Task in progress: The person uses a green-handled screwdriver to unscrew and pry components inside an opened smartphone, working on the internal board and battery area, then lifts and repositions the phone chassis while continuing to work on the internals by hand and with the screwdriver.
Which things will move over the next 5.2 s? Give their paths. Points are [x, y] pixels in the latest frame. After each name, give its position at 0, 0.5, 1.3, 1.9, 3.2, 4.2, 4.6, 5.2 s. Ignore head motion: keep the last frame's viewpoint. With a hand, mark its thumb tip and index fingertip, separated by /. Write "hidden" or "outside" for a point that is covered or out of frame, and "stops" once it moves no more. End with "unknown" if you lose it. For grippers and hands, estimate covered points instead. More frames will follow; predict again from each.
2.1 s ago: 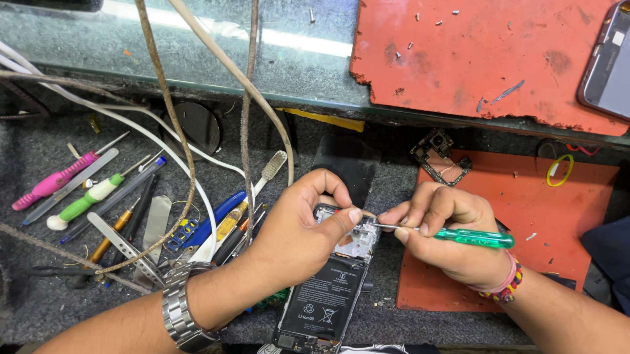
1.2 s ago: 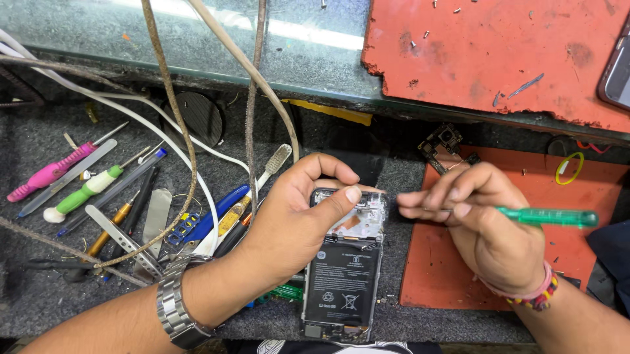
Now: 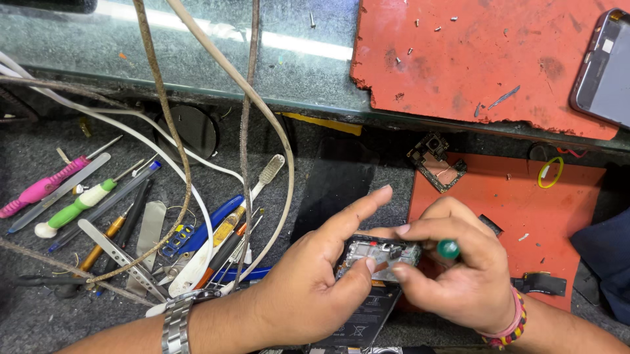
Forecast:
opened smartphone with battery: [372, 295] [368, 295] [366, 299] [349, 294] [360, 294] [371, 297] stops
green-handled screwdriver: [447, 251] [452, 236] [442, 222] [504, 167] hidden [520, 196] stops
phone circuit board with copper shield: [437, 163] [437, 163] [437, 163] [437, 163] [437, 163] [389, 231] [380, 247] [381, 248]
left hand: [370, 266]/[385, 192] [370, 264]/[382, 186] [370, 266]/[368, 173] [372, 239]/[374, 235] [381, 258]/[377, 241] [349, 207]/[390, 230] [348, 208]/[386, 231] [364, 226]/[390, 233]
right hand: [397, 266]/[406, 234] [396, 261]/[404, 223] [401, 247]/[404, 235] [478, 169]/[493, 169] [475, 174]/[487, 157] [432, 242]/[420, 225] [423, 252]/[410, 239] [416, 258]/[415, 244]

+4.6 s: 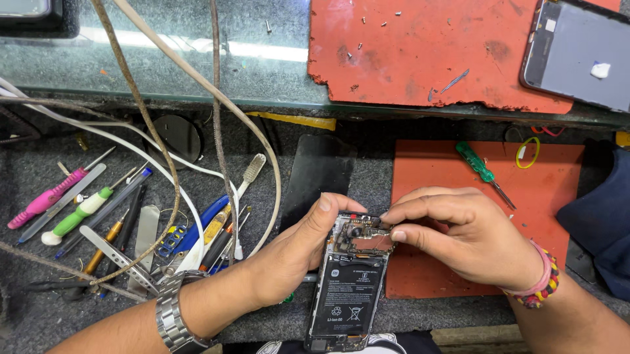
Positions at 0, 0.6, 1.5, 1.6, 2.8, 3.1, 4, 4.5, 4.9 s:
left hand: [322, 197]/[365, 218] [339, 212]/[368, 219] [349, 230]/[372, 213] [349, 231]/[370, 208] [335, 216]/[362, 191] [334, 217]/[361, 191] [338, 232]/[356, 181] [351, 257]/[362, 176] [350, 260]/[357, 176]
right hand: [400, 235]/[387, 223] [394, 241]/[391, 228] [401, 235]/[394, 210] [402, 233]/[390, 216] [394, 239]/[388, 206] [387, 249]/[384, 207] [382, 239]/[389, 211] [382, 248]/[382, 218] [385, 252]/[379, 221]

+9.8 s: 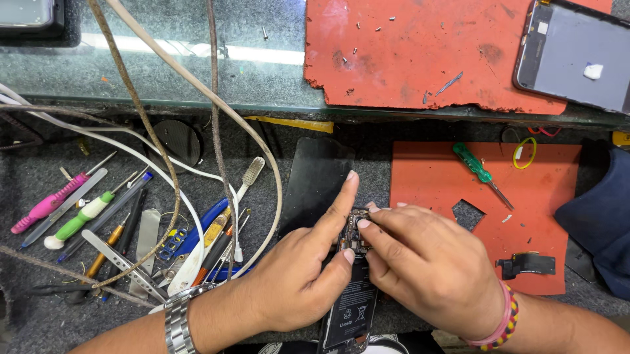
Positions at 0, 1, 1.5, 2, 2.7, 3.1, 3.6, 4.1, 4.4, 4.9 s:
opened smartphone with battery: [355, 281] [357, 279] [354, 279] [355, 280] [355, 280] [345, 250] [340, 246] [341, 256] stops
phone circuit board with copper shield: [356, 232] [367, 230] [364, 228] [365, 228] [364, 228] [352, 199] [352, 201] [348, 197] [354, 201] [355, 203]
left hand: [347, 258]/[345, 173] [346, 258]/[354, 173] [346, 252]/[353, 178] [350, 252]/[356, 179] [350, 251]/[356, 180] [332, 229]/[336, 154] [327, 225]/[341, 157] [328, 215]/[335, 158] [337, 228]/[340, 163] [336, 230]/[344, 165]
right hand: [374, 249]/[365, 224] [386, 270]/[381, 252] [377, 278]/[367, 256] [377, 280]/[369, 254] [375, 273]/[371, 254] [369, 270]/[362, 240] [377, 245]/[380, 224] [386, 232]/[382, 208] [376, 249]/[369, 220] [376, 253]/[365, 231]

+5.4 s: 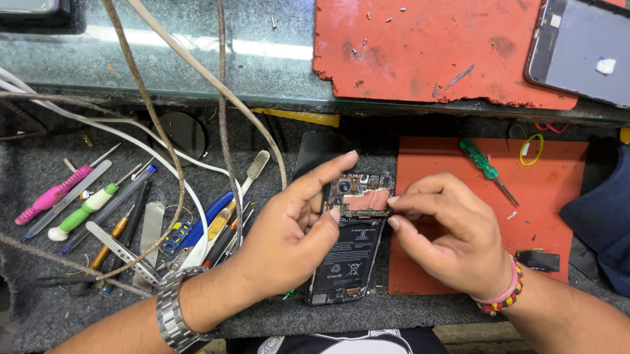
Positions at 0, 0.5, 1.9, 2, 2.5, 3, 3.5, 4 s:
opened smartphone with battery: [349, 241] [350, 247] [348, 246] [348, 247] [347, 251] [346, 253] [347, 254] [350, 257]
green-handled screwdriver: [489, 171] [489, 171] [489, 171] [489, 171] [443, 193] [524, 185] [474, 235] [461, 242]
phone circuit board with copper shield: [360, 196] [356, 190] [346, 182] [347, 182] [351, 185] [352, 186] [353, 188] [357, 192]
left hand: [338, 219]/[351, 159] [333, 207]/[345, 150] [322, 190]/[327, 148] [323, 192]/[329, 149] [324, 195]/[332, 153] [323, 196]/[333, 153] [326, 200]/[335, 152] [331, 205]/[341, 154]
right hand: [397, 221]/[395, 202] [399, 223]/[402, 213] [464, 172]/[478, 157] [478, 179]/[497, 155] [464, 212]/[449, 204] [473, 222]/[463, 215] [423, 230]/[432, 224] [414, 235]/[422, 228]

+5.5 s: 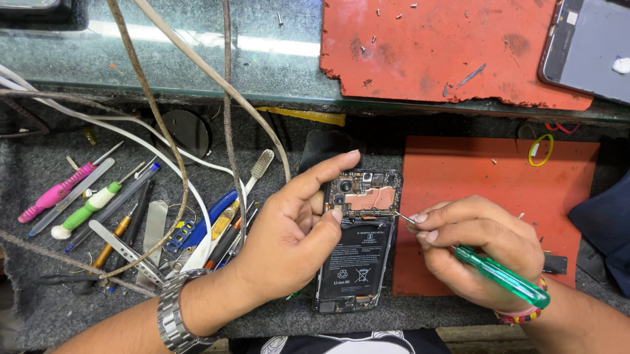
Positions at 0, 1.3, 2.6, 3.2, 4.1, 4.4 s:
opened smartphone with battery: [357, 244] [361, 242] [376, 256] [370, 254] stops
green-handled screwdriver: [472, 259] [473, 253] [460, 251] [441, 245] stops
phone circuit board with copper shield: [364, 195] [368, 197] [383, 238] [378, 233] stops
left hand: [340, 218]/[352, 158] [343, 222]/[360, 164] [371, 255]/[377, 189] [368, 241]/[369, 226] [365, 250]/[383, 200] [365, 251]/[382, 206]
right hand: [422, 234]/[435, 235] [430, 226]/[436, 222] [410, 245]/[417, 244] [401, 264]/[399, 234] [391, 256]/[395, 220] [389, 257]/[393, 222]

